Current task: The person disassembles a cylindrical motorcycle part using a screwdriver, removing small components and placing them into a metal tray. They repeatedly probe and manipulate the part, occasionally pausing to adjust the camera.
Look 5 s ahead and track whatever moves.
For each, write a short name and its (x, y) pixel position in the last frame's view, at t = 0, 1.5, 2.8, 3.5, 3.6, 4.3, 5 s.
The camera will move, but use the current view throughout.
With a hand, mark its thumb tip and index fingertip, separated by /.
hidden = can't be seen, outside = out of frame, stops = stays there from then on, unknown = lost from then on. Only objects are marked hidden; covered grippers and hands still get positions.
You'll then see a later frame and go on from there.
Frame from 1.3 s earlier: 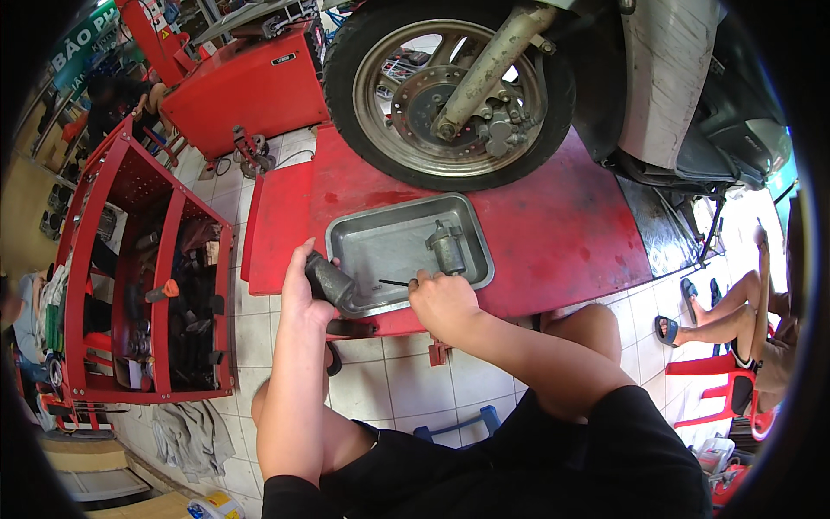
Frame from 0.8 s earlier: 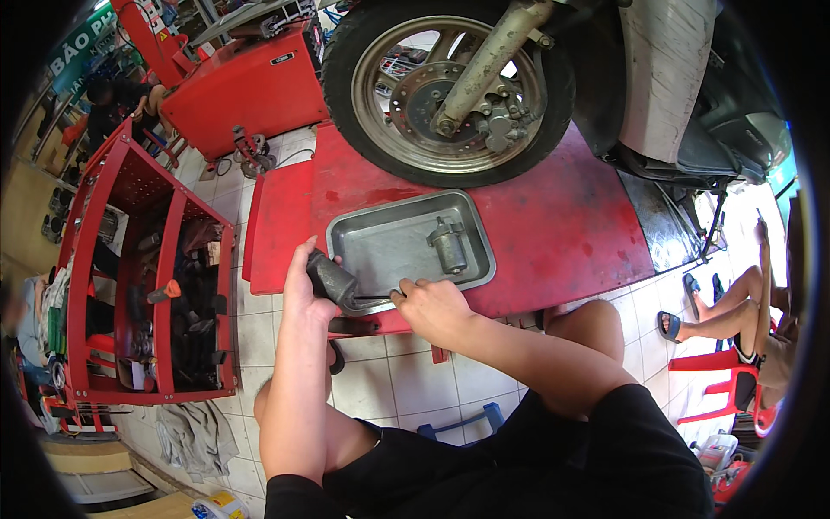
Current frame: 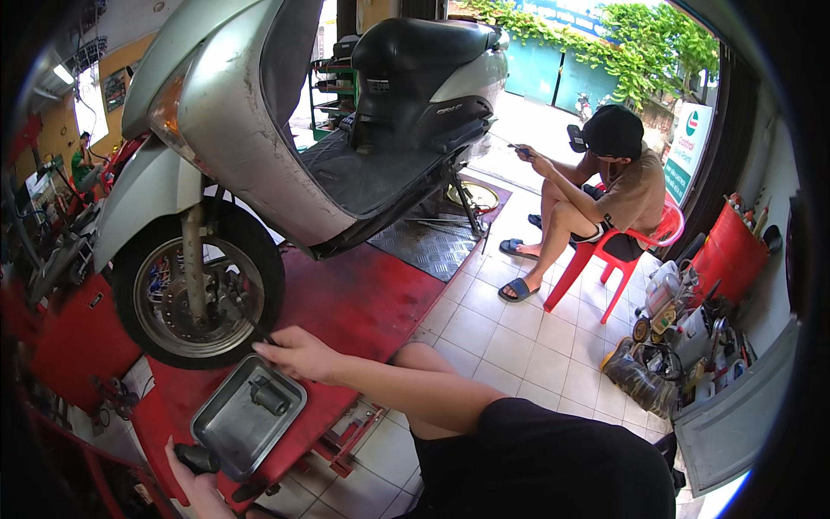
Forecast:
dark grey cylindrical starter motor: (196, 458) (224, 452) (205, 447) (193, 444) (193, 446) (194, 445) (198, 452)
long black screwdriver: (261, 332) (246, 382) hidden hidden hidden hidden hidden
left hand: (165, 436)/(177, 443) (197, 429)/(207, 434) (177, 419)/(190, 427) (171, 418)/(186, 423) stops
right hand: (255, 346)/(272, 369) (269, 382)/(256, 378) (284, 357)/(275, 352) (337, 399)/(329, 397) (336, 400)/(328, 398) (329, 427)/(320, 425) (326, 433)/(318, 431)

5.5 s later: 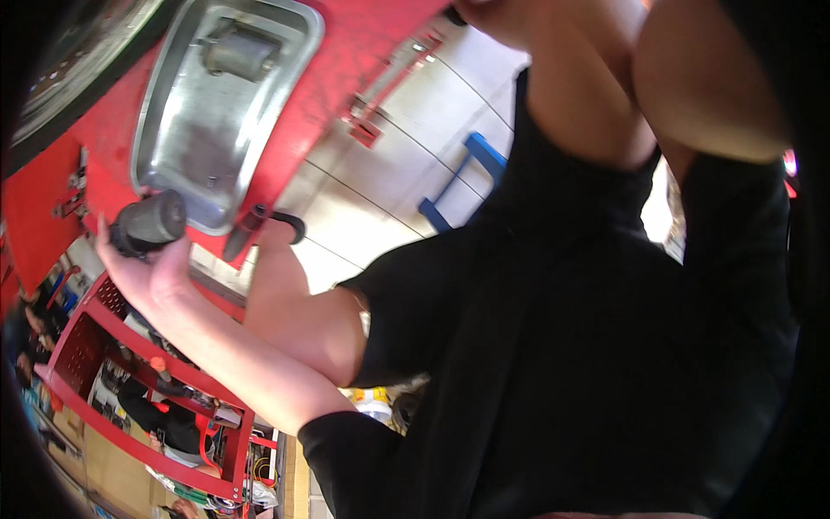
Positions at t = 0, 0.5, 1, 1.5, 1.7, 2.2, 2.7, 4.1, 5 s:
dark grey cylindrical starter motor: (149, 223) (150, 244) (143, 219) (150, 209) (148, 219) (156, 229) (159, 223) (161, 216) (180, 180)
left hand: (100, 209)/(124, 183) (100, 217)/(120, 193) (95, 205)/(115, 181) (98, 201)/(117, 182) (97, 217)/(116, 202) (100, 239)/(121, 230) (107, 233)/(128, 223) (110, 221)/(128, 210) (127, 190)/(151, 171)
right hand: (377, 115)/(357, 107) (382, 104)/(361, 94) (469, 62)/(447, 49) (601, 29)/(588, 15) outside outside (550, 1)/outside unknown

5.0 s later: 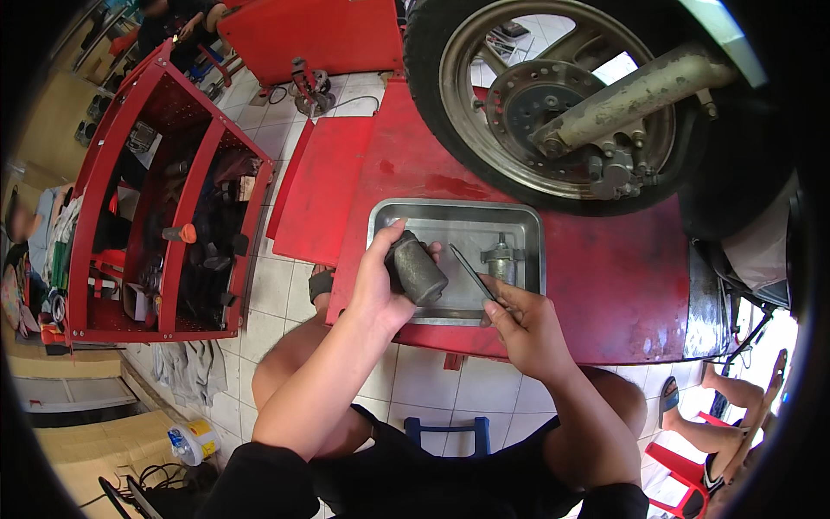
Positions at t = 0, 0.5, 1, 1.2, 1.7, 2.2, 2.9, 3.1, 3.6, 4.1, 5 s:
dark grey cylindrical starter motor: (416, 269) (417, 268) (433, 266) (446, 260) (471, 260) (422, 261) (423, 268) (425, 269) (426, 271) stops
long black screwdriver: (481, 284) (492, 272) (479, 288) (486, 268) (512, 299) (529, 265) (475, 298) (475, 300) (474, 302) (474, 314) (465, 327)
left hand: (398, 220)/(411, 235) (394, 218)/(420, 235) (407, 217)/(427, 234) (400, 217)/(447, 230) (426, 226)/(473, 235) (385, 217)/(418, 231) (397, 217)/(419, 228) (400, 218)/(421, 229) (402, 219)/(423, 230) (409, 220)/(430, 233) (449, 230)/(445, 233)
right hand: (490, 306)/(483, 284) (504, 293)/(504, 268) (470, 315)/(500, 276) (456, 305)/(490, 267) (498, 270)/(488, 301) (520, 274)/(514, 258) (488, 312)/(492, 325) (486, 313)/(491, 324) (485, 316)/(489, 329) (484, 321)/(467, 337) (466, 351)/(468, 348)

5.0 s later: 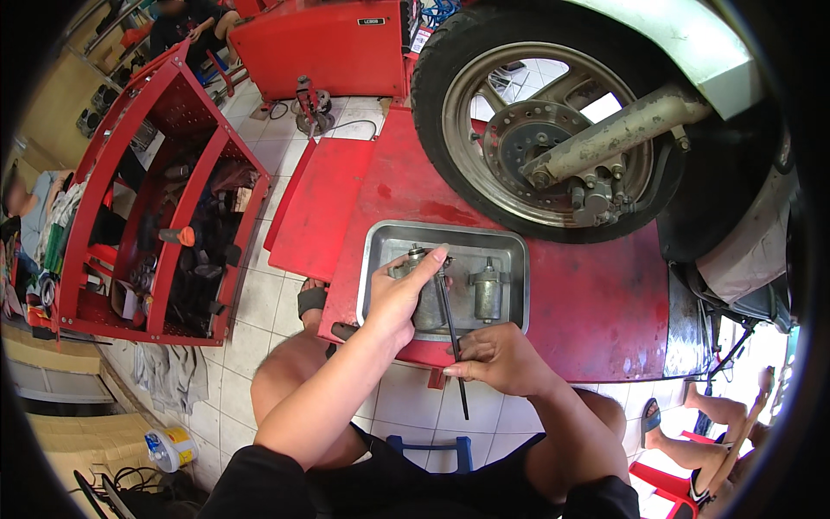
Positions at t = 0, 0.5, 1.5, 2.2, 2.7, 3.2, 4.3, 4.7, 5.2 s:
dark grey cylindrical starter motor: (424, 293) (427, 298) (423, 299) (422, 299) (421, 299) (421, 298) (422, 295) (406, 299) (419, 302)
long black screwdriver: (454, 344) (450, 355) (450, 357) (448, 358) (450, 356) (451, 356) (444, 355) (438, 359) (446, 355)
right hand: (454, 366)/(456, 364) (449, 387)/(441, 374) (447, 383)/(439, 369) (448, 382)/(438, 368) (447, 377)/(439, 365) (447, 376)/(437, 366) (432, 355)/(429, 366) (427, 356)/(420, 351) (448, 363)/(436, 359)

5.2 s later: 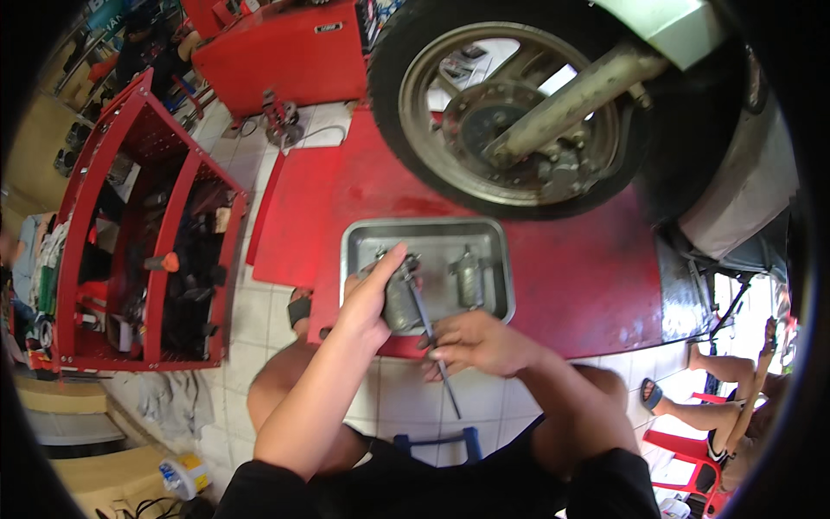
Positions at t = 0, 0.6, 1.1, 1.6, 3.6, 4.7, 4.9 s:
dark grey cylindrical starter motor: (399, 296) (403, 295) (403, 292) (403, 296) (328, 269) (438, 284) (426, 286)
long black screwdriver: (433, 345) (434, 340) (435, 340) (437, 348) (421, 363) (482, 303) (464, 289)
left hand: (401, 245)/(404, 255) (405, 246)/(409, 258) (408, 244)/(410, 255) (409, 248)/(411, 259) (306, 218)/(320, 230) (400, 236)/(433, 252) (402, 234)/(425, 251)
right hand: (436, 353)/(424, 350) (437, 351)/(423, 351) (436, 353)/(425, 346) (433, 359)/(425, 356) (410, 347)/(404, 356) (458, 301)/(454, 317) (448, 306)/(455, 317)

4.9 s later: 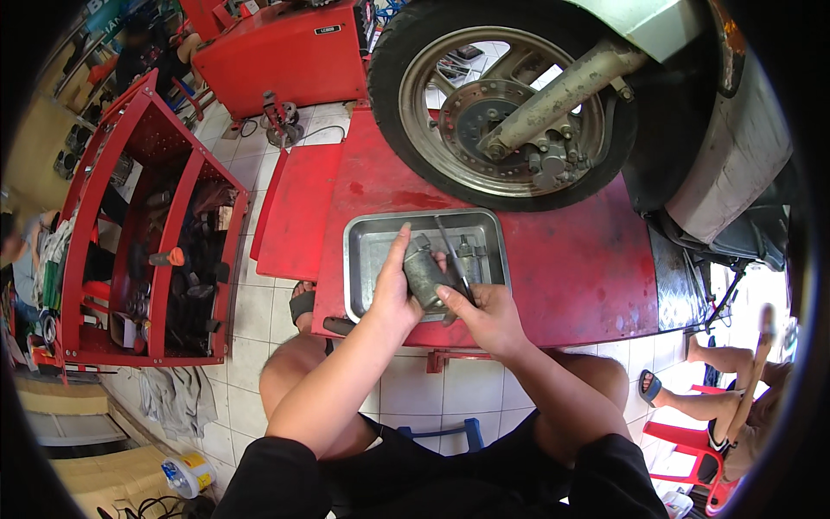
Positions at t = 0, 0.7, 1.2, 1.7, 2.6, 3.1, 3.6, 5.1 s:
dark grey cylindrical starter motor: (425, 275) (403, 265) (401, 270) (394, 265) (386, 271) (406, 289) stops
long black screwdriver: (462, 278) (451, 290) (449, 297) (444, 293) (425, 302) (433, 339) (449, 346) (444, 340)
left hand: (401, 226)/(424, 242) (378, 218)/(394, 235) (377, 220)/(388, 233) (373, 218)/(380, 226) (378, 220)/(381, 233) (402, 236)/(402, 250) (410, 241)/(414, 253) (404, 234)/(410, 254)
right hand: (447, 293)/(454, 305) (458, 302)/(457, 298) (456, 303)/(446, 311) (448, 307)/(449, 314) (428, 331)/(434, 330) (438, 356)/(420, 343) (438, 343)/(433, 348) (441, 350)/(427, 337)

